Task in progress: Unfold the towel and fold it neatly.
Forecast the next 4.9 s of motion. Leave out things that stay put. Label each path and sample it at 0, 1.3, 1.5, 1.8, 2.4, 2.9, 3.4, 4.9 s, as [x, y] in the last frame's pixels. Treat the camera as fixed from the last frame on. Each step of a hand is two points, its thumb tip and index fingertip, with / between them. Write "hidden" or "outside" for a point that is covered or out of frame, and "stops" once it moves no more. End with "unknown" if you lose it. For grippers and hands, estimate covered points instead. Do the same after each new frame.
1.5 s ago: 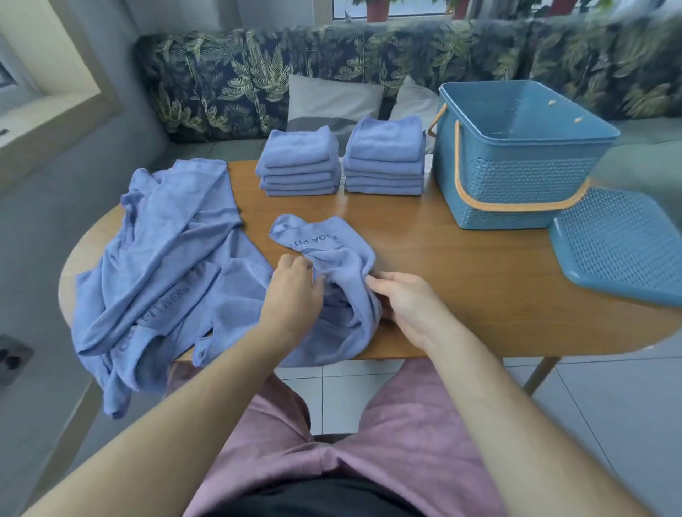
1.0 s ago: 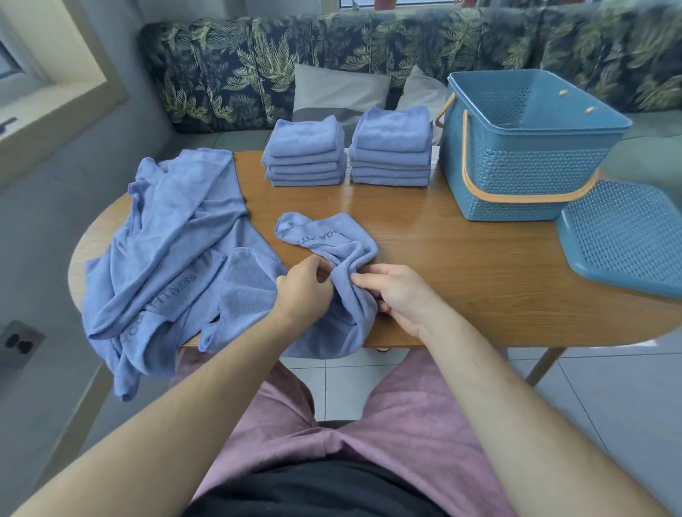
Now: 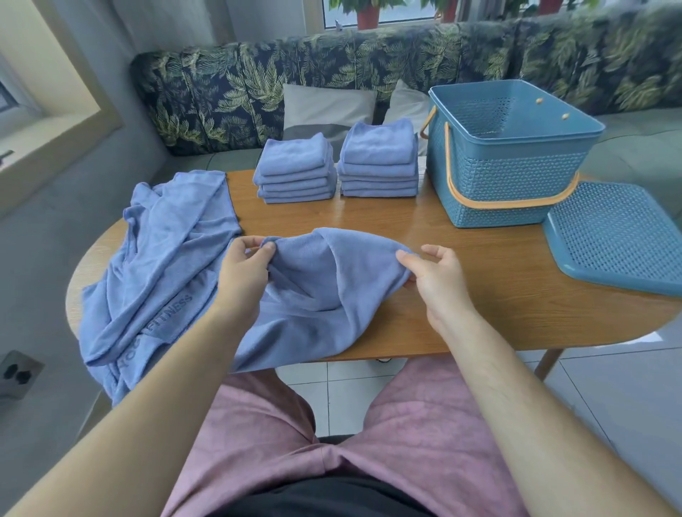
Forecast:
blue towel with logo: [320, 290] [284, 117] [289, 145] [308, 215] [316, 206] [324, 260] [323, 274] [332, 295]
left hand: [270, 244]/[268, 244] outside [105, 2]/outside [185, 81]/[183, 63] [230, 225]/[230, 223] [254, 284]/[251, 294] [237, 267]/[249, 315] [312, 316]/[314, 287]
right hand: [398, 252]/[418, 248] outside outside [413, 45]/[404, 20] [404, 202]/[392, 196] [405, 278]/[400, 284] [405, 273]/[419, 308] [345, 324]/[345, 291]

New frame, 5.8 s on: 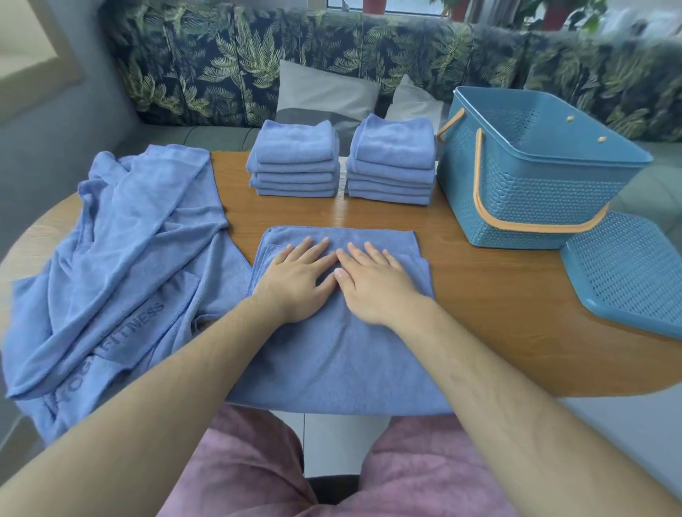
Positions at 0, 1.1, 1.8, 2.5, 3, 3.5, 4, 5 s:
blue towel with logo: [337, 325] [342, 332] [340, 312] [341, 306] [343, 306] [341, 308] [342, 290] [340, 260]
left hand: [335, 271]/[341, 247] [284, 243]/[273, 250] [278, 224]/[268, 232] [270, 222]/[266, 223] [275, 233]/[272, 227] [271, 222]/[268, 235] [263, 205]/[257, 196] [235, 278]/[232, 281]
right hand: [340, 268]/[341, 248] [379, 256]/[399, 257] [401, 231]/[410, 239] [404, 223]/[405, 223] [403, 228]/[407, 225] [404, 229]/[406, 226] [421, 207]/[425, 201] [435, 282]/[433, 281]

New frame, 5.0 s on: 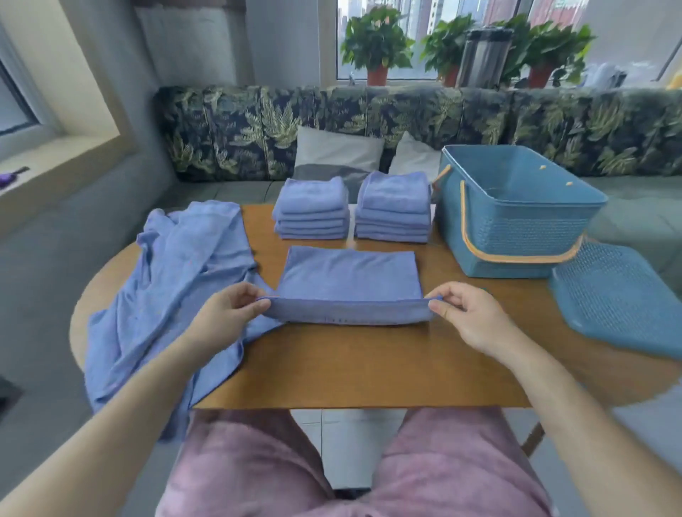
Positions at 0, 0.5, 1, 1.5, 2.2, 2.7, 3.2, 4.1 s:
blue towel with logo: [350, 290] [358, 312] [357, 305] [355, 303] [357, 305] [361, 298] [364, 315] [353, 317]
left hand: [265, 307]/[263, 308] [283, 280]/[283, 283] [299, 269]/[295, 273] [295, 270]/[291, 274] [335, 294]/[326, 271] [350, 298]/[362, 281] [358, 303]/[345, 303] [341, 356]/[343, 324]
right hand: [431, 307]/[428, 306] [439, 291]/[435, 292] [422, 278]/[421, 284] [419, 278]/[417, 282] [388, 295]/[400, 276] [349, 317]/[362, 297] [379, 297]/[371, 278] [373, 353]/[365, 329]

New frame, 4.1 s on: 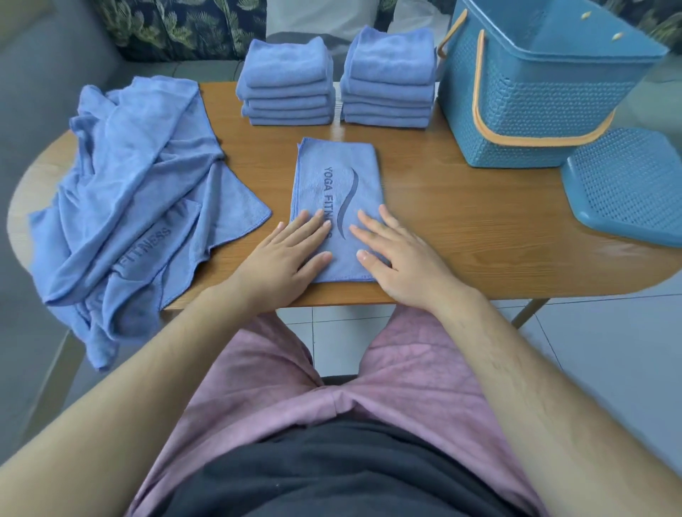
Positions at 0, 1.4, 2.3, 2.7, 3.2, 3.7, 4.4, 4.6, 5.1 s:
blue towel with logo: [339, 211] [342, 216] [348, 208] [344, 214] [338, 211] [294, 41] [286, 77] [289, 87] [281, 52]
left hand: [326, 254]/[327, 220] [297, 241]/[302, 232] [313, 235]/[321, 213] [317, 234]/[318, 211] [300, 221]/[311, 203] [256, 43]/[262, 25] [276, 36]/[279, 33] [275, 55]/[277, 50] [266, 50]/[273, 60]
right hand: [362, 250]/[352, 225] [377, 232]/[371, 219] [382, 222]/[381, 176] [375, 226]/[376, 207] [366, 225]/[365, 190] [320, 47]/[319, 14] [287, 44]/[286, 35] [287, 54]/[290, 45] [278, 45]/[278, 21]

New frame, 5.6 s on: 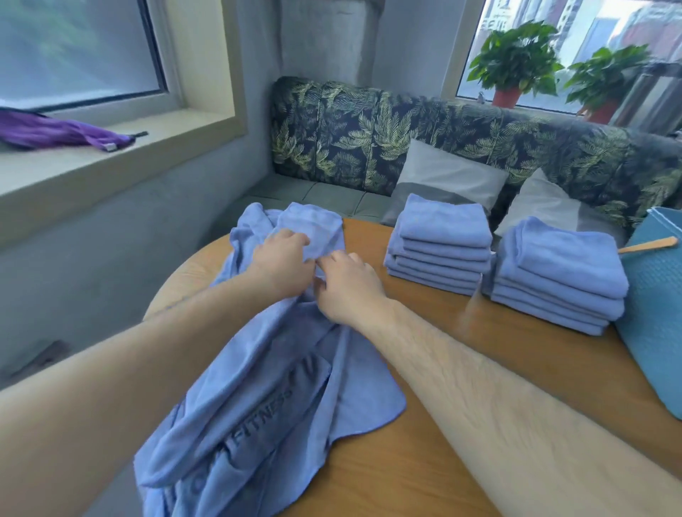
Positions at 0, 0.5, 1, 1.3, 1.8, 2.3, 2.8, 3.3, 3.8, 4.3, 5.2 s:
blue towel with logo: [272, 320] [247, 328] [330, 365] [402, 398] [494, 450] [552, 508] [556, 508] outside outside hidden hidden
left hand: [308, 259]/[304, 249] [278, 269]/[269, 274] [347, 281]/[354, 285] [439, 359]/[451, 350] [492, 427]/[481, 432] [491, 418]/[484, 365] [464, 415]/[441, 391] [455, 376]/[455, 378] [475, 239]/[467, 227] [599, 17]/outside [532, 90]/[539, 94]
right hand: [316, 279]/[322, 272] [296, 270]/[312, 295] [369, 264]/[368, 272] [462, 357]/[466, 363] [548, 429]/[561, 437] [573, 428]/[574, 452] [545, 447]/[566, 443] [574, 436]/[575, 445] outside outside outside

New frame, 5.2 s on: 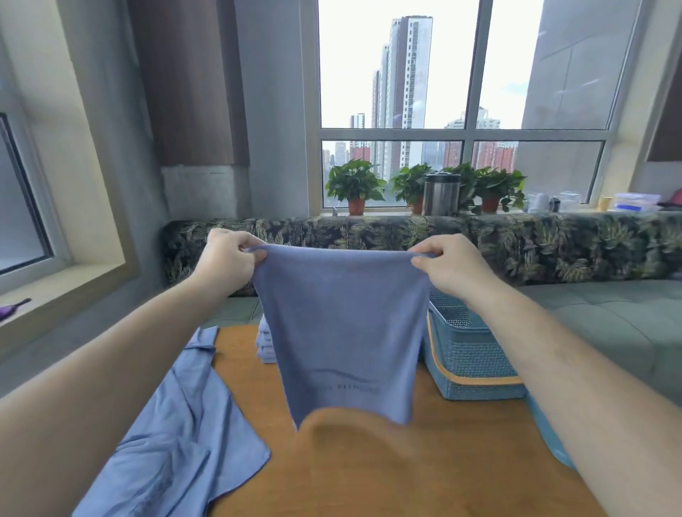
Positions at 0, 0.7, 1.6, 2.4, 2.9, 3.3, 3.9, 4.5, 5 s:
blue towel with logo: [343, 325] [340, 423] [336, 448] [337, 478] [334, 513] [334, 514] [338, 506] [345, 455] [349, 447]
left hand: [260, 253]/[266, 253] [267, 443]/[263, 449] [271, 456]/[269, 480] [316, 505]/[317, 468] [311, 454]/[314, 432] [317, 443]/[303, 445] [286, 417]/[284, 423] [283, 395]/[284, 393] [288, 375]/[286, 379]
right hand: [414, 257]/[408, 256] [420, 451]/[424, 455] [407, 449]/[417, 473] [351, 516]/[352, 469] [360, 466]/[353, 448] [377, 459]/[385, 453] [404, 443]/[403, 435] [386, 384]/[391, 386] [390, 377]/[400, 384]

